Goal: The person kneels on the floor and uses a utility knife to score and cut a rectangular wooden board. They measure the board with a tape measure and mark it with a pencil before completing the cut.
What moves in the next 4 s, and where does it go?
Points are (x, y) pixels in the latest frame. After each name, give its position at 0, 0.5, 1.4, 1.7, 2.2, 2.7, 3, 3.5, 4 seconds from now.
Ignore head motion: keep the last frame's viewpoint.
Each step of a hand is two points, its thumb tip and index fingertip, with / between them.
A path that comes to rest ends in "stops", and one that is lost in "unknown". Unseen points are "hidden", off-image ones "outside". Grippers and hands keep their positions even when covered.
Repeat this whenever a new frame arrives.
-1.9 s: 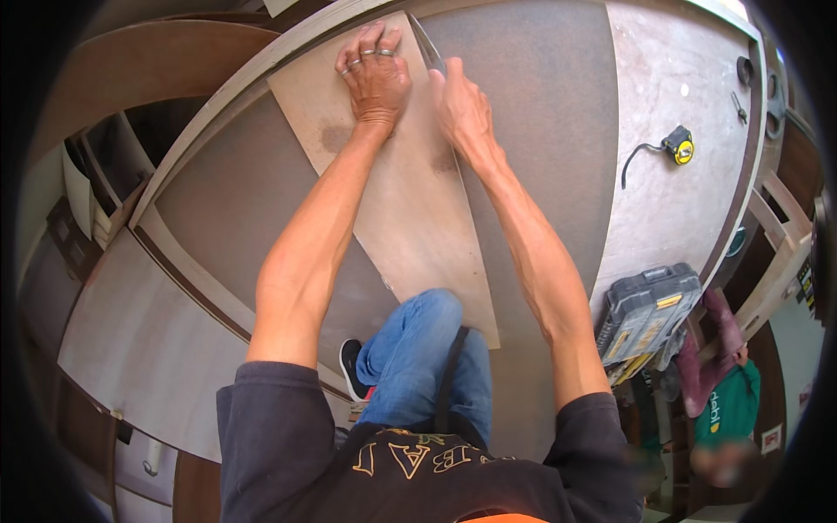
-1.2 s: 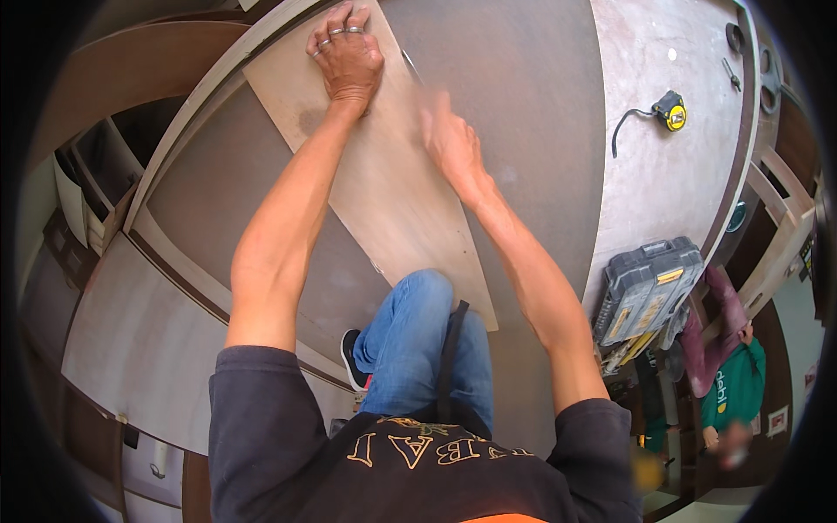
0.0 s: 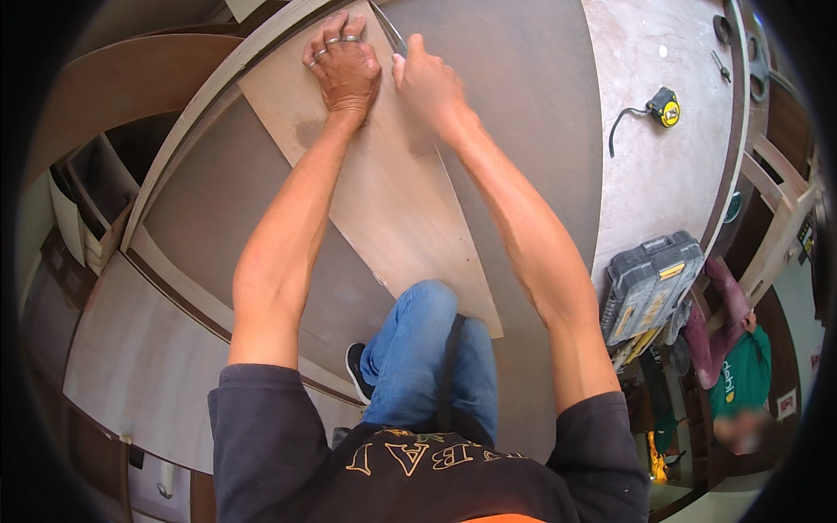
grey-handled cutting knife: (400, 48) (459, 192) (402, 46) (404, 54) (467, 181) (407, 45) (405, 45) (418, 95) (447, 108)
right hand: (396, 57)/(413, 57) (454, 200)/(466, 196) (397, 56)/(415, 56) (400, 64)/(416, 61) (464, 186)/(474, 183) (403, 56)/(418, 56) (401, 57)/(416, 56) (418, 108)/(431, 105) (440, 121)/(452, 118)

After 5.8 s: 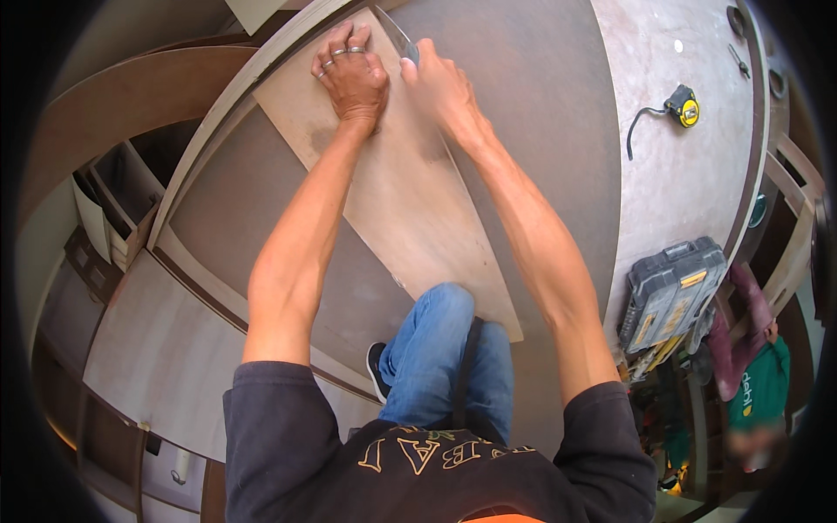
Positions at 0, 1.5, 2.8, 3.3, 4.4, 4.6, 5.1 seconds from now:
grey-handled cutting knife: (409, 51) (416, 49) (450, 146) (606, 128) (620, 23) (629, 28) (644, 32)
right hand: (407, 63)/(424, 61) (415, 61)/(430, 57) (451, 157)/(462, 153) (590, 141)/(602, 135) (596, 14)/(594, 16) (603, 22)/(603, 16) (617, 28)/(619, 21)

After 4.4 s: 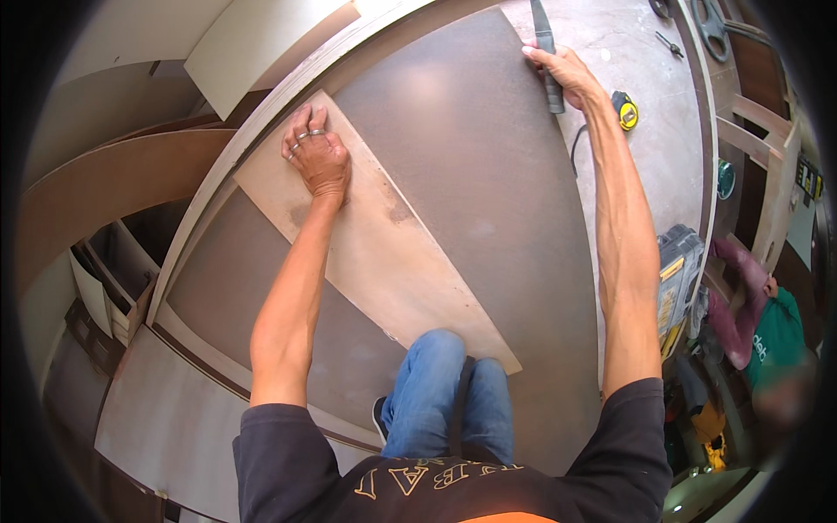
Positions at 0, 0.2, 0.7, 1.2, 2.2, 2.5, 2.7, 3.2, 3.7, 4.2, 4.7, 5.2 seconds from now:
grey-handled cutting knife: (547, 55) (554, 59) (566, 59) (373, 121) (353, 121) (409, 197) (436, 234) (363, 122) (355, 120) (357, 120) (357, 120) (359, 127)
right hand: (523, 54)/(523, 54) (529, 61)/(530, 53) (540, 64)/(541, 56) (370, 127)/(381, 120) (351, 128)/(364, 125) (404, 205)/(416, 203) (429, 230)/(438, 227) (358, 128)/(370, 127) (351, 128)/(364, 124) (352, 126)/(363, 122) (354, 127)/(364, 127) (360, 140)/(371, 137)

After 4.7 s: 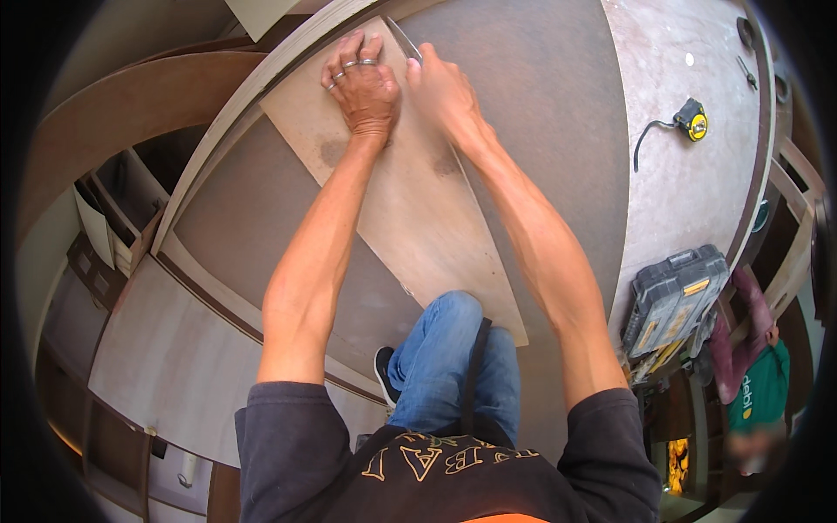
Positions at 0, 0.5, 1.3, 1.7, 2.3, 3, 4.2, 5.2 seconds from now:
grey-handled cutting knife: (416, 56) (416, 64) (474, 176) (505, 272) (477, 181) (483, 171) (482, 200) (507, 262)
left hand: (378, 66)/(380, 40) (378, 64)/(379, 38) (373, 54)/(368, 31) (364, 51)/(360, 28) (372, 51)/(368, 28) (375, 51)/(371, 28) (366, 50)/(359, 28) (373, 53)/(366, 31)
right hand: (411, 63)/(422, 65) (415, 78)/(428, 77) (472, 185)/(481, 188) (502, 273)/(508, 271) (475, 194)/(483, 195) (479, 186)/(487, 188) (482, 216)/(490, 217) (503, 265)/(509, 262)

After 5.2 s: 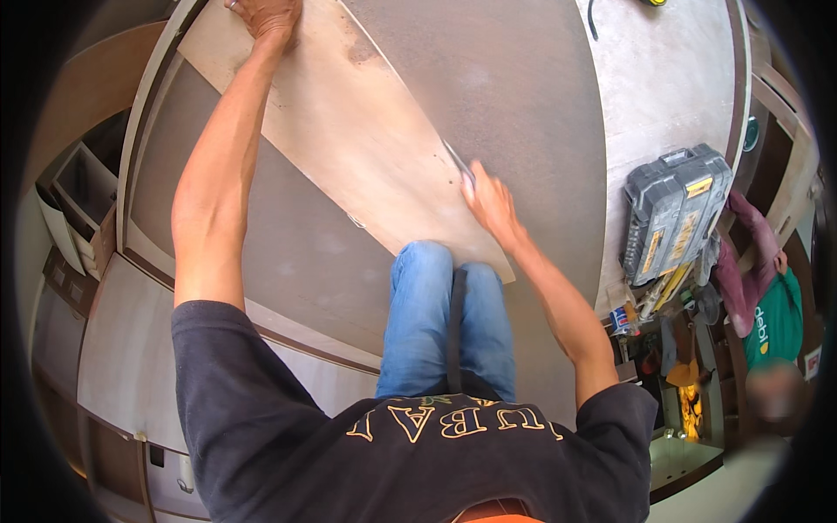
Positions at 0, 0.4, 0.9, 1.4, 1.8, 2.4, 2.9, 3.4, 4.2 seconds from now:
grey-handled cutting knife: (467, 174) (461, 150) outside outside (451, 95) outside outside outside outside
right hand: (462, 177)/(470, 175) (454, 157)/(465, 150) outside outside (454, 89)/(461, 84) outside outside outside outside

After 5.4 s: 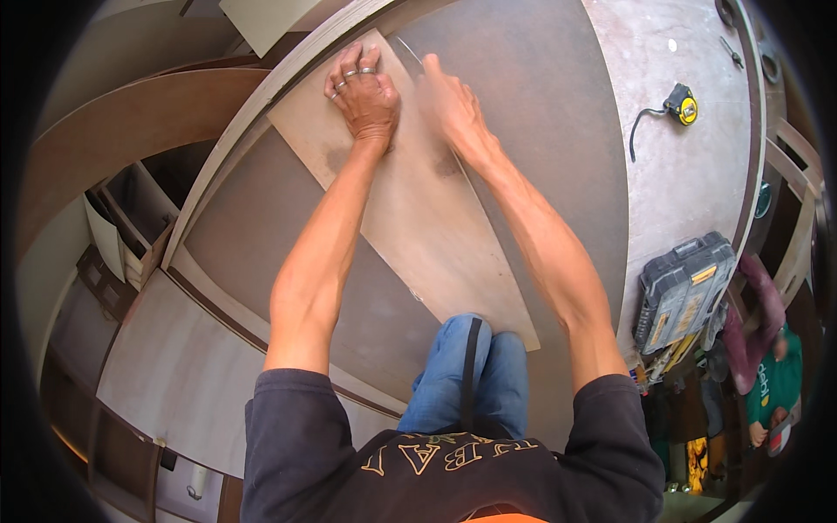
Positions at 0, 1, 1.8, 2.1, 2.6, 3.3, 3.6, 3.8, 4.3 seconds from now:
grey-handled cutting knife: (422, 71) (406, 63) (615, 135) (620, 131) outside (638, 64) (632, 61) (646, 106) (511, 260)
left hand: (379, 76)/(377, 52) (378, 76)/(377, 52) (369, 79)/(370, 53) (368, 77)/(370, 52) (372, 80)/(372, 52) (378, 80)/(376, 53) (378, 79)/(378, 53) (374, 73)/(377, 47) (360, 65)/(353, 46)
right hand: (424, 83)/(434, 82) (410, 75)/(418, 68) (594, 154)/(597, 146) (619, 119)/(612, 104) (549, 5)/outside (610, 40)/(608, 46) (615, 38)/(609, 36) (630, 81)/(631, 82) (508, 264)/(509, 252)

